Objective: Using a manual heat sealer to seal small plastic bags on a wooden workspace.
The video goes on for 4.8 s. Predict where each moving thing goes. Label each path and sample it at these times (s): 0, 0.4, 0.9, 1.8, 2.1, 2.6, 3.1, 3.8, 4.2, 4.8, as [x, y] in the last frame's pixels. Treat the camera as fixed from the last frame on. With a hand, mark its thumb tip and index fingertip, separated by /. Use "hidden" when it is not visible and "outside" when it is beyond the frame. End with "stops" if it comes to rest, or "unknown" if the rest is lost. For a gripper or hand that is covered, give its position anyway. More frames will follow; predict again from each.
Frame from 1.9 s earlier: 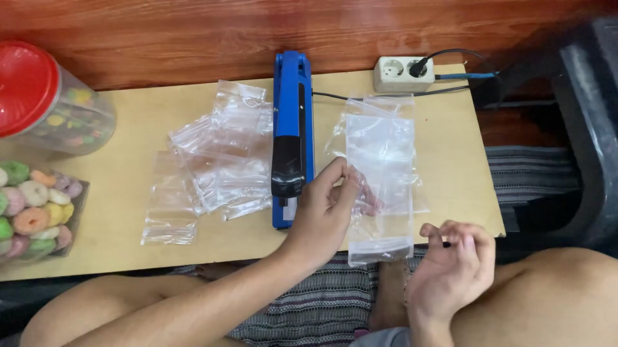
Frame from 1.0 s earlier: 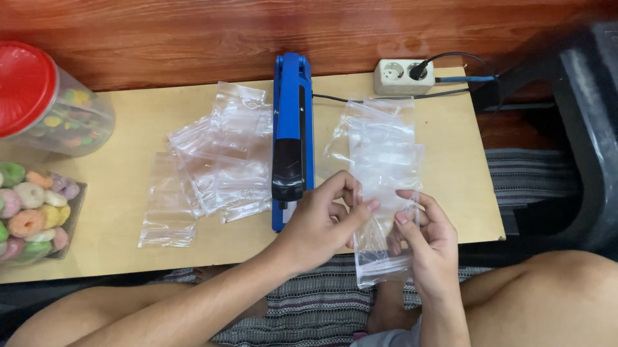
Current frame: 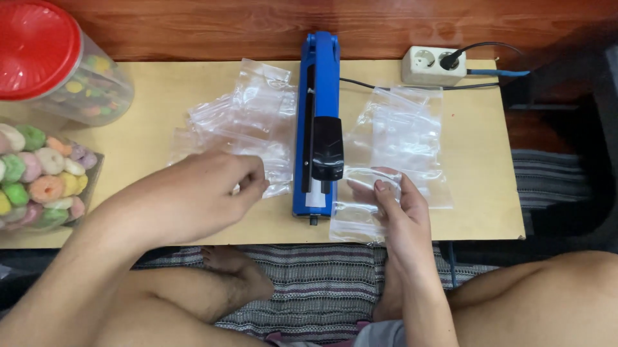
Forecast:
clear zip bag: [367, 188] [354, 185] [349, 182] stops
left hand: [259, 183]/[248, 207] [307, 83]/[309, 99] [345, 93]/[311, 91] [342, 95]/[361, 90] [353, 96]/[315, 116] [353, 98]/[315, 118] [354, 101]/[317, 120] [348, 108]/[311, 127] [348, 122]/[302, 123] [346, 143]/[296, 120]
right hand: [377, 180]/[372, 178] [363, 181]/[366, 185] [360, 179]/[358, 168] [357, 179]/[357, 181] [352, 181]/[350, 167] [358, 183]/[355, 171] stops

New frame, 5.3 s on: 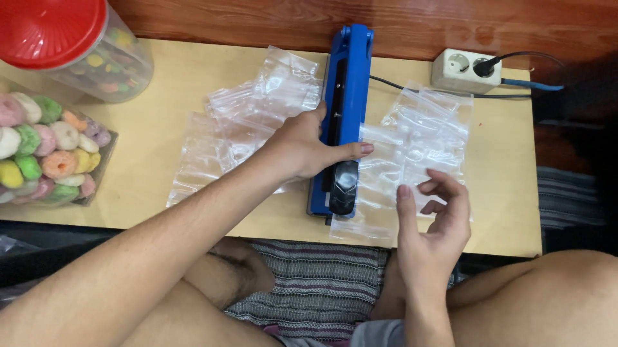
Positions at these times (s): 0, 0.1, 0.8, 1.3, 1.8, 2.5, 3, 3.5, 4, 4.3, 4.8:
left hand: [373, 149]/[324, 106] [374, 151]/[332, 111] [367, 177]/[348, 147] [369, 177]/[336, 123] [374, 170]/[325, 118] [377, 170]/[329, 117] [375, 169]/[327, 115] [366, 172]/[343, 117] [389, 127]/[339, 92] [313, 57]/[322, 63] [296, 83]/[297, 76]
right hand: [407, 188]/[428, 175] [379, 194]/[386, 193] [343, 196]/[356, 210] [412, 185]/[418, 185] [400, 179]/[379, 180] [391, 184]/[375, 182] [391, 182]/[376, 181] [389, 187]/[374, 187] [390, 190]/[378, 191] [392, 189]/[382, 192] [388, 191]/[385, 180]

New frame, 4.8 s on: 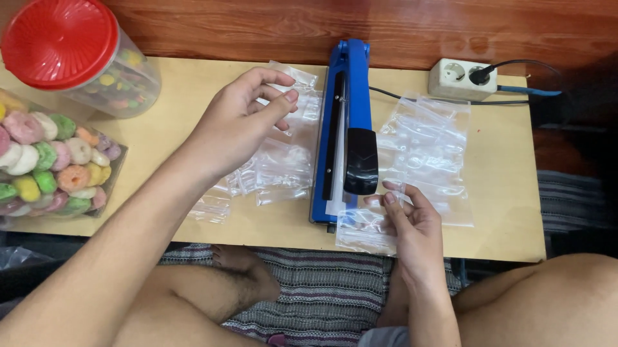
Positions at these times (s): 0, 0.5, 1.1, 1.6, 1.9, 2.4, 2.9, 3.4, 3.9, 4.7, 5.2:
clear zip bag: [372, 195] [380, 195] [387, 194] [410, 193] [432, 191] [488, 202] [480, 197] [489, 190] [507, 189] [476, 196] [467, 200]
clear zip bag: hidden hidden hidden hidden hidden [410, 152] [403, 157] [423, 149] [389, 147] stops
left hand: [292, 95]/[294, 88] [275, 100]/[277, 85] [268, 108]/[269, 89] [230, 61]/[237, 72] [271, 138]/[265, 166] [437, 257]/[428, 230] [423, 185]/[413, 155] [435, 184]/[432, 160] [458, 182]/[450, 168] [434, 180]/[431, 191] [426, 173]/[416, 198]
right hand: [386, 195]/[383, 185] [388, 199]/[384, 183] [391, 201]/[389, 187] [418, 202]/[415, 190] [434, 202]/[433, 190] [483, 206]/[479, 199] [477, 205]/[478, 195] [481, 200]/[481, 190] [493, 201]/[493, 190] [469, 202]/[469, 191] [465, 207]/[462, 195]

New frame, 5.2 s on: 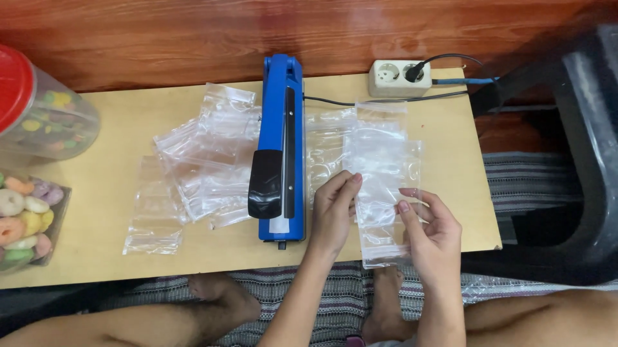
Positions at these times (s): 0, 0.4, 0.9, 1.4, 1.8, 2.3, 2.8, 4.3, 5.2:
clear zip bag: [387, 202] [381, 206] [381, 205] [378, 210] [373, 220] [367, 213] [379, 200] [391, 182] [407, 177]
left hand: [358, 177]/[351, 204] [350, 169]/[355, 180] [346, 171]/[346, 197] [348, 174]/[348, 208] [317, 187]/[341, 218] [337, 173]/[345, 201] [354, 174]/[359, 207] [393, 250]/[386, 241] [386, 240]/[390, 240]
right hand: [402, 206]/[401, 193] [398, 209]/[396, 195] [395, 208]/[396, 195] [392, 211]/[392, 196] [394, 220]/[393, 207] [388, 213]/[387, 197] [395, 202]/[395, 188] [388, 201]/[384, 185] [403, 198]/[408, 183]

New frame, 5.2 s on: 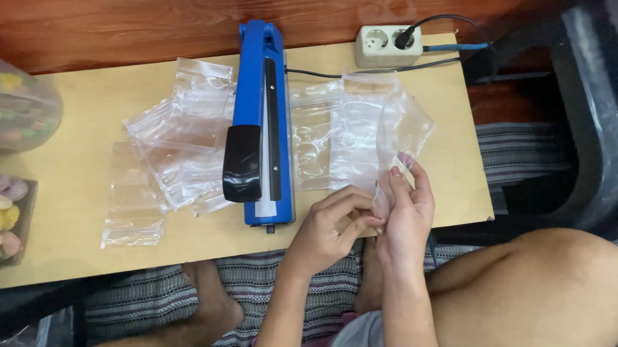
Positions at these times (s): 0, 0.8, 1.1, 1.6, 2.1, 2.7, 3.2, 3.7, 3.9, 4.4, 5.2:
clear zip bag: [399, 149] [388, 152] [409, 151] [412, 137] [368, 141] [370, 144] [369, 144] [381, 144] [394, 145] [374, 168] [371, 167]
left hand: [379, 216]/[382, 215] [383, 213]/[384, 213] [381, 223]/[379, 213] [358, 191]/[355, 211] [345, 186]/[350, 203] [349, 185]/[351, 206] [378, 207]/[361, 219] [370, 212]/[360, 225] [361, 226]/[365, 232] [399, 163]/[367, 115] [334, 109]/[398, 91]
right hand: [395, 171]/[399, 157] [384, 175]/[384, 160] [397, 178]/[409, 159] [368, 179]/[425, 154] [370, 223]/[361, 193] [358, 213]/[365, 189] [387, 207]/[361, 157] [390, 220]/[381, 162] [397, 227]/[369, 165] [428, 241]/[358, 208] [422, 208]/[368, 208]

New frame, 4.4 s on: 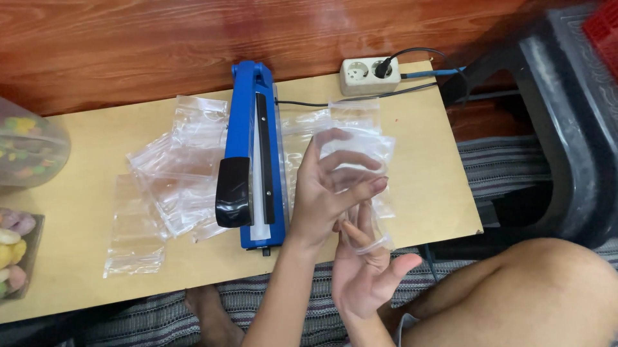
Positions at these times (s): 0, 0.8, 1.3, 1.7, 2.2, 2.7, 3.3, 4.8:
clear zip bag: [360, 191] [357, 191] [360, 192] [357, 183] [368, 195] [364, 188] [344, 219] [292, 205]
left hand: [381, 186]/[351, 144] [317, 142]/[375, 122] [376, 174]/[353, 142] [359, 144]/[341, 123] [381, 170]/[330, 125] [347, 181]/[354, 197] [285, 246]/[297, 238] [197, 123]/[247, 144]
right hand: [416, 259]/[347, 229] [410, 227]/[358, 229] [352, 273]/[354, 207] [399, 249]/[358, 226] [390, 205]/[397, 184] [366, 232]/[361, 224] [353, 218]/[352, 224] [297, 202]/[292, 198]

